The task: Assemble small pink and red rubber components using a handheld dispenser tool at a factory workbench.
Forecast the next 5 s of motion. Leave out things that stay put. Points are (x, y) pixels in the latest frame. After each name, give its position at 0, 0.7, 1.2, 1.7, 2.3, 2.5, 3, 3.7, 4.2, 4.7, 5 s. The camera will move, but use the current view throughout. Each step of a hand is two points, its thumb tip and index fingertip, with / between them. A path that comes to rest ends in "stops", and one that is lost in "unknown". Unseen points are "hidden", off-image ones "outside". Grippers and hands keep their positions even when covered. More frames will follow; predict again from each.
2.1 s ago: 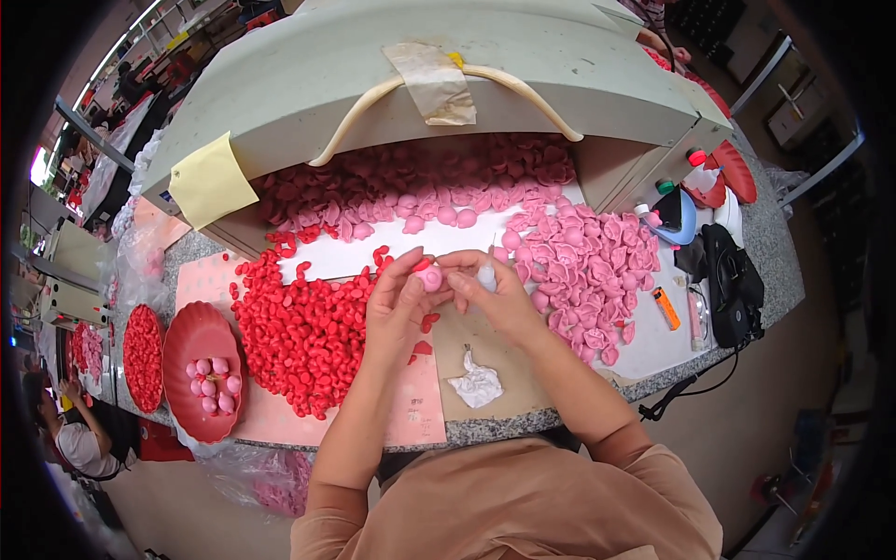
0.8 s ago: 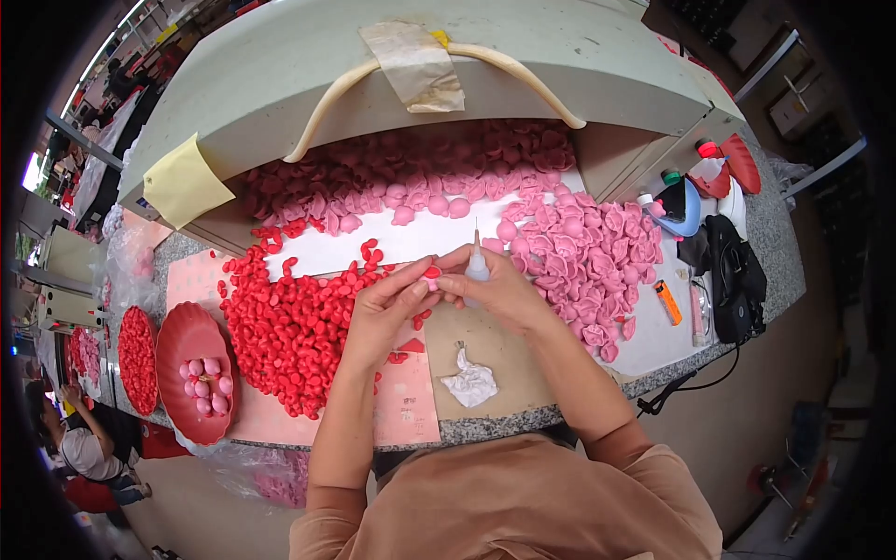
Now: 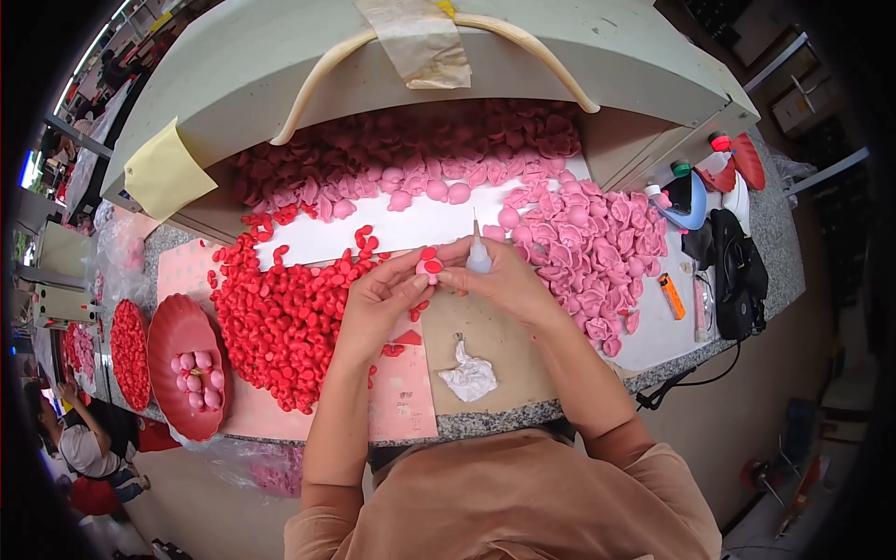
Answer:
left hand: (422, 279)/(424, 252) (421, 282)/(426, 258) (425, 279)/(428, 258) (418, 280)/(420, 261) (421, 277)/(426, 254) (420, 275)/(426, 255) (418, 274)/(423, 256) (422, 284)/(427, 263) (423, 288)/(427, 267) (426, 290)/(431, 269) (416, 291)/(419, 271)

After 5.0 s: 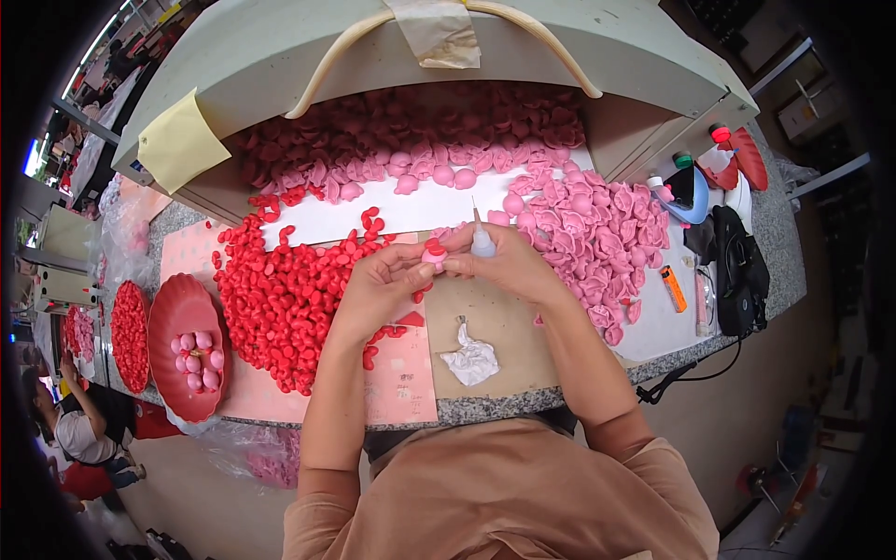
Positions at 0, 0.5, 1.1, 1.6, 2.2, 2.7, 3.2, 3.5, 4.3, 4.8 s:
needle-tip glue bottle: (482, 244) (457, 236) (456, 231) (456, 228) (442, 225) (462, 237) (489, 242) stops
left hand: (429, 271)/(432, 252) (416, 264)/(417, 249) (415, 259)/(412, 242) (422, 260)/(417, 245) (405, 253)/(403, 234) (427, 259)/(430, 242) (438, 268)/(443, 249) (437, 252)/(442, 229) (432, 250)/(439, 233) (427, 248)/(434, 235)
right hand: (451, 263)/(447, 249) (430, 265)/(435, 254) (429, 264)/(437, 251) (430, 265)/(433, 248) (418, 254)/(424, 244) (438, 262)/(436, 247) (457, 261)/(452, 249) (462, 250)/(459, 242) (456, 249)/(449, 244) (454, 250)/(446, 242)

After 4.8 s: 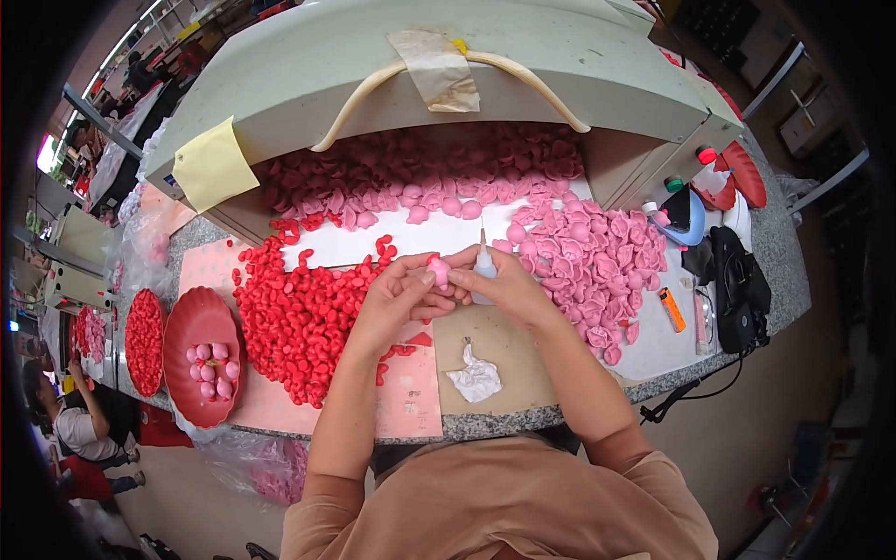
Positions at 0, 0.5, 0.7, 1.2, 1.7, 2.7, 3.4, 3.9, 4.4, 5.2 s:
left hand: (428, 274)/(435, 263) (434, 277)/(436, 260) (433, 276)/(435, 245) (431, 273)/(435, 242) (439, 281)/(436, 246) (438, 285)/(432, 250) (428, 278)/(436, 259) (428, 278)/(436, 266) stops

